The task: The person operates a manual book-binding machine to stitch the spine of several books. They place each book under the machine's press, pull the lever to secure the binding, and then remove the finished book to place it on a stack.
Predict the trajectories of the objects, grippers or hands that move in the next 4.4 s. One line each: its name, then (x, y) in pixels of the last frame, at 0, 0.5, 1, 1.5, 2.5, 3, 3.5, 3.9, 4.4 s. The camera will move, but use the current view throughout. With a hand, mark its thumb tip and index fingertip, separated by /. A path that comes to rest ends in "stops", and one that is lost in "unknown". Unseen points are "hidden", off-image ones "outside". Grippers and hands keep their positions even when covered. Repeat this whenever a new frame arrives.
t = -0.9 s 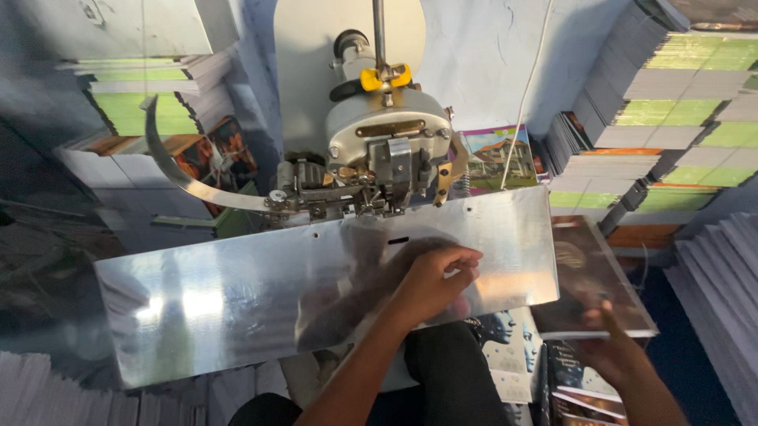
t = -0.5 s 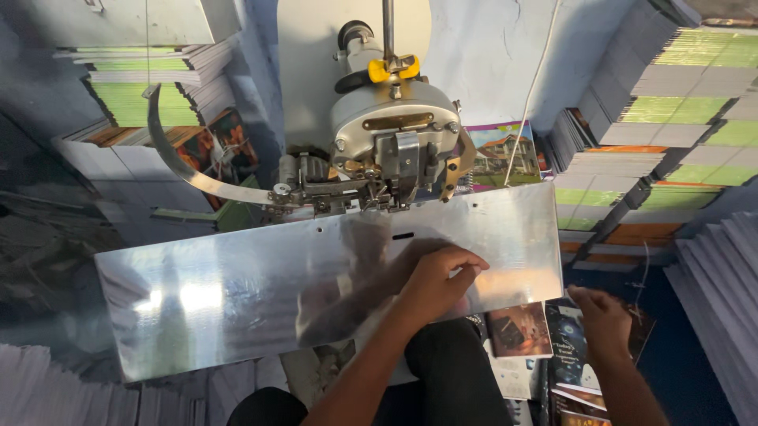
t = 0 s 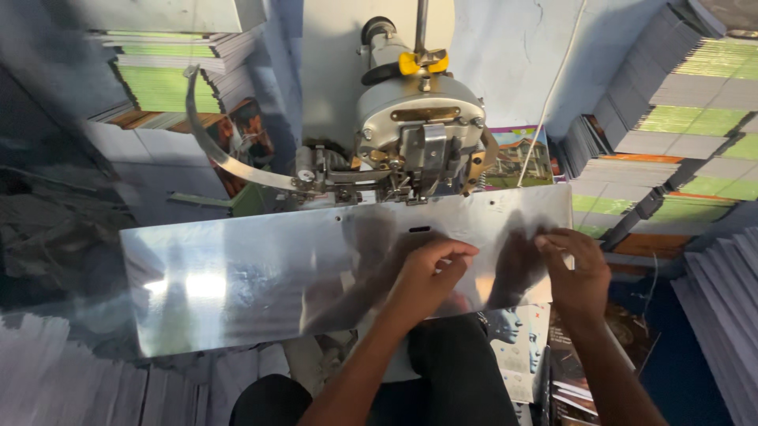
brown glossy notebook: hidden hidden outside outside outside outside outside outside (78, 308)
left hand: (466, 264)/(477, 255) (381, 260)/(385, 245) (255, 307)/(246, 279) outside outside outside (61, 387)/(19, 343) (14, 335)/(3, 304) (147, 225)/(121, 179)
right hand: (541, 244)/(546, 237) (425, 245)/(422, 233) (344, 242)/(337, 213) (330, 242)/(325, 211) (329, 242)/(326, 210) (221, 279)/(227, 257) (63, 303)/(59, 305) (171, 279)/(160, 262) (278, 260)/(267, 242)

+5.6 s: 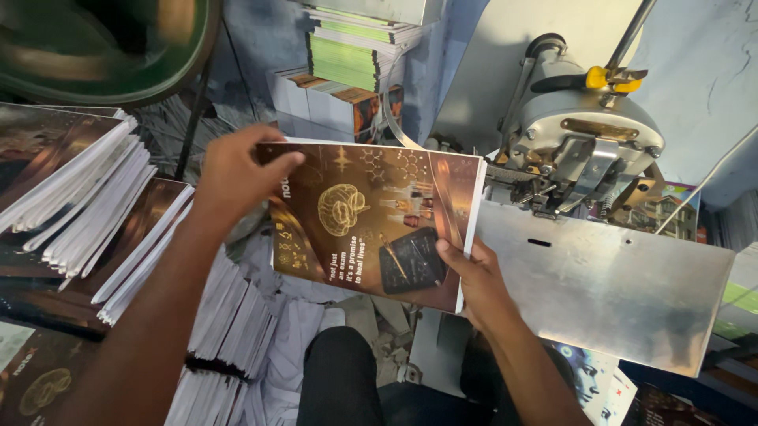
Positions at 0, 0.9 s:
brown glossy notebook: (373, 222) (300, 203)
left hand: (297, 160)/(284, 145) (221, 233)/(214, 206)
right hand: (443, 244)/(434, 226) (394, 225)/(400, 188)

